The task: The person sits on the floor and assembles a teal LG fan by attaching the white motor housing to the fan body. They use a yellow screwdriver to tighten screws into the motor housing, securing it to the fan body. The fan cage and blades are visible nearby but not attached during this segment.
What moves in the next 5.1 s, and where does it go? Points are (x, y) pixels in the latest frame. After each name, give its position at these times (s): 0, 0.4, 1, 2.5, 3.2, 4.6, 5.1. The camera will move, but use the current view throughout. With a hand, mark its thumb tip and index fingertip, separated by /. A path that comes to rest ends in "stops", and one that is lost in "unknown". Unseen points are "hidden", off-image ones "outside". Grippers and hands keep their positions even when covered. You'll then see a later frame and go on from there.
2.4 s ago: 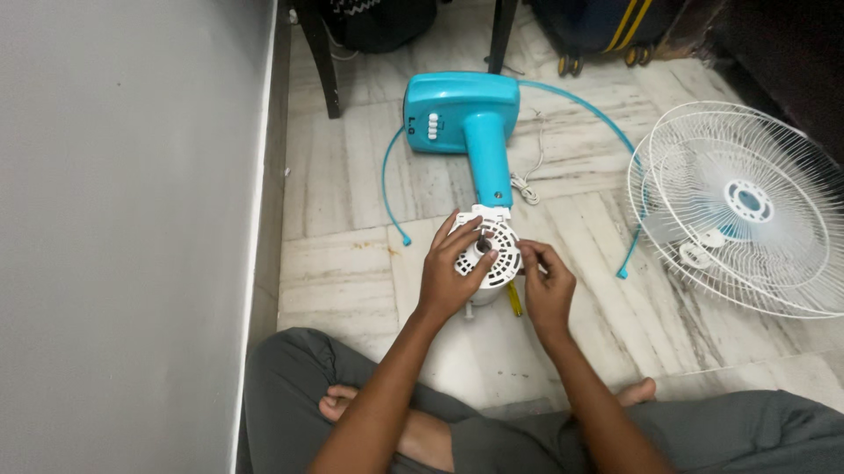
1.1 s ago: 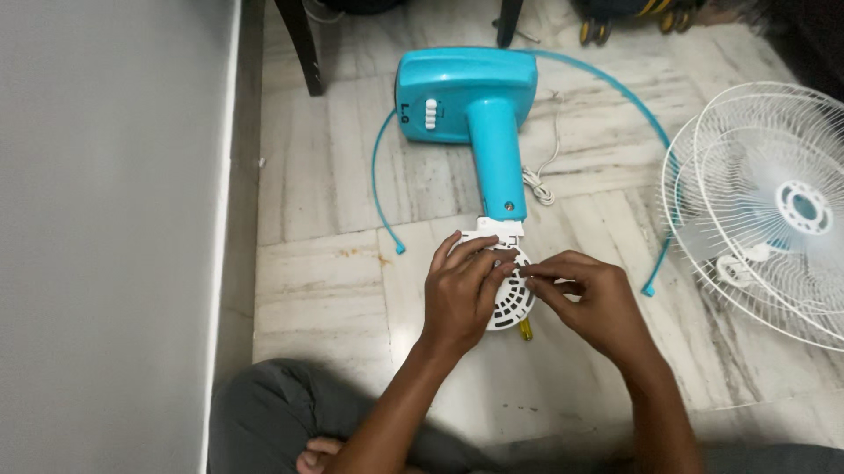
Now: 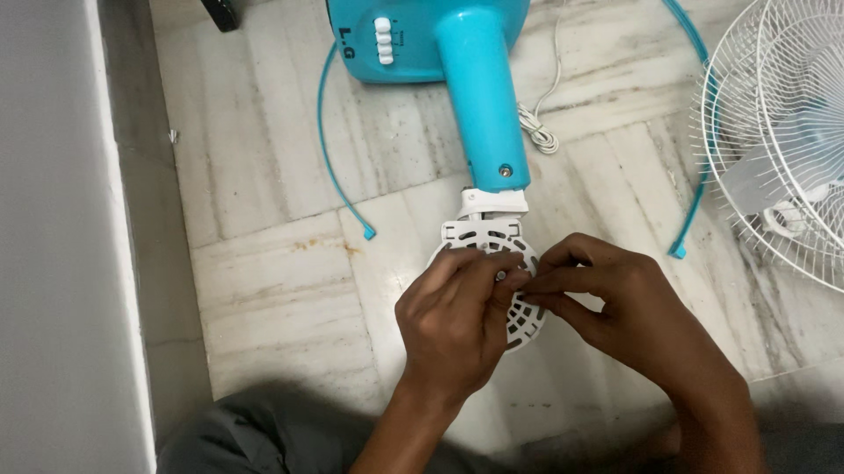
right hand: (541, 309)/(520, 277) (538, 307)/(519, 274) (540, 309)/(518, 274) (538, 295)/(521, 277) (541, 291)/(526, 272) (537, 296)/(523, 272) (533, 295)/(521, 274)

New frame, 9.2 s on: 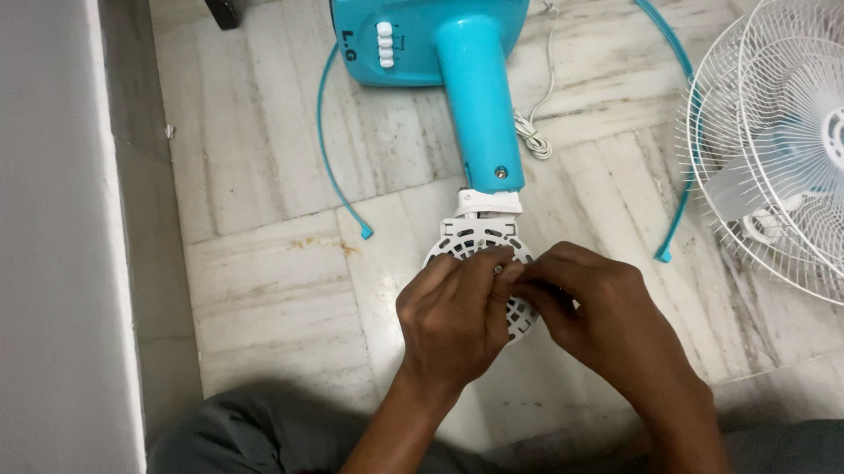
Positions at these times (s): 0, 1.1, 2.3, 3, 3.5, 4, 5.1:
right hand: (526, 294)/(515, 272) (526, 298)/(519, 274) (520, 301)/(513, 277) (522, 308)/(519, 288) (523, 302)/(517, 282) (522, 293)/(519, 280) (523, 298)/(523, 275)

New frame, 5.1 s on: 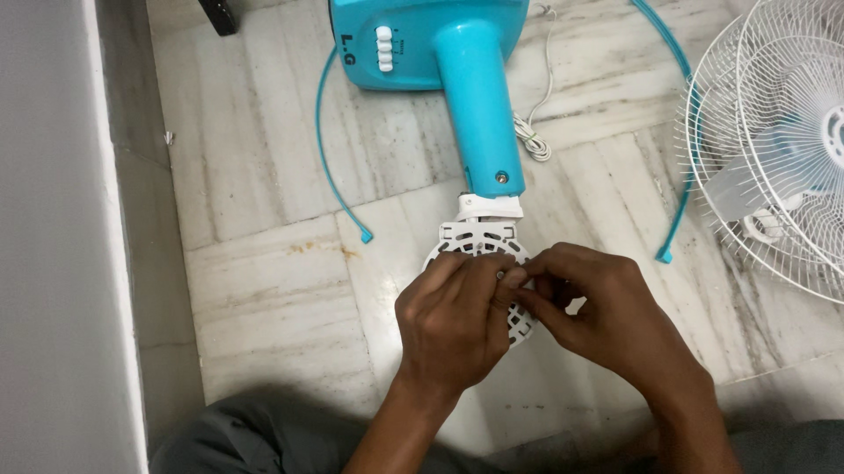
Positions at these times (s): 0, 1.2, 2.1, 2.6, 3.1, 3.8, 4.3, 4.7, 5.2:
yellow screwdriver: hidden hidden (580, 272) (587, 297) (568, 284) (528, 277) (523, 270) stops
left hand: (517, 264)/(509, 268) (513, 263)/(506, 267) (512, 250)/(502, 261) (512, 251)/(498, 265) (513, 245)/(495, 261) (509, 250)/(493, 266) (507, 249)/(492, 265) stops
right hand: (522, 301)/(522, 278) (529, 291)/(531, 276) (597, 306)/(595, 284) (594, 319)/(598, 288) (585, 302)/(585, 274) (573, 282)/(564, 274) (567, 255)/(531, 249) (567, 250)/(549, 240) (558, 246)/(564, 242)

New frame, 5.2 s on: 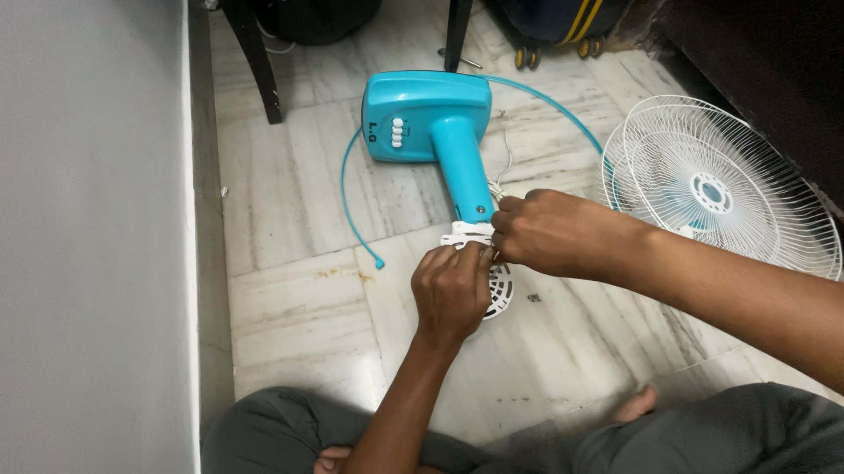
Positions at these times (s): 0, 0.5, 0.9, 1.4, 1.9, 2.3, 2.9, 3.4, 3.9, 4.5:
right hand: (520, 243)/(524, 241) (516, 242)/(510, 240) (515, 255)/(508, 239) (513, 255)/(517, 246) (517, 251)/(510, 249) (516, 268)/(531, 255) (511, 252)/(519, 249) (527, 257)/(510, 237) (506, 271)/(535, 247) (512, 248)/(497, 245)

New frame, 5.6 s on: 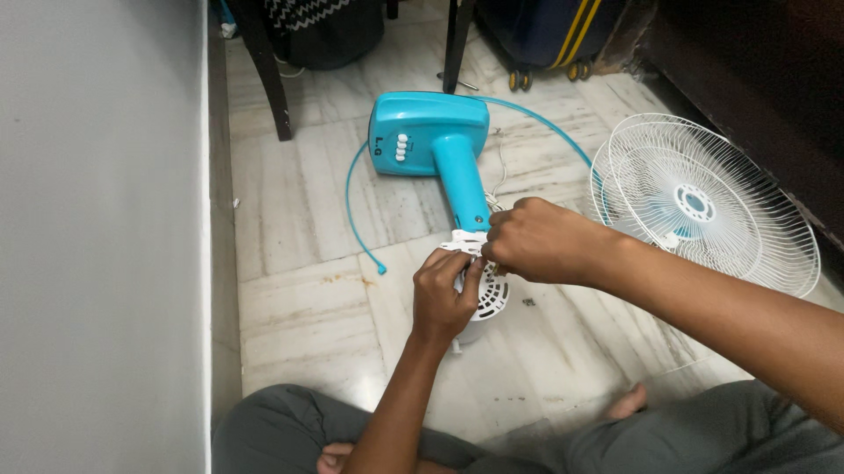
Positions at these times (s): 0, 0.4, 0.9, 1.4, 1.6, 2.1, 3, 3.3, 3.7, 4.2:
right hand: (504, 269)/(507, 258) (504, 267)/(524, 255) (513, 258)/(514, 258) (504, 267)/(519, 260) (514, 271)/(505, 260) (501, 268)/(506, 254) (505, 273)/(510, 267) (501, 267)/(522, 260) (504, 275)/(517, 264) (511, 272)/(508, 260)

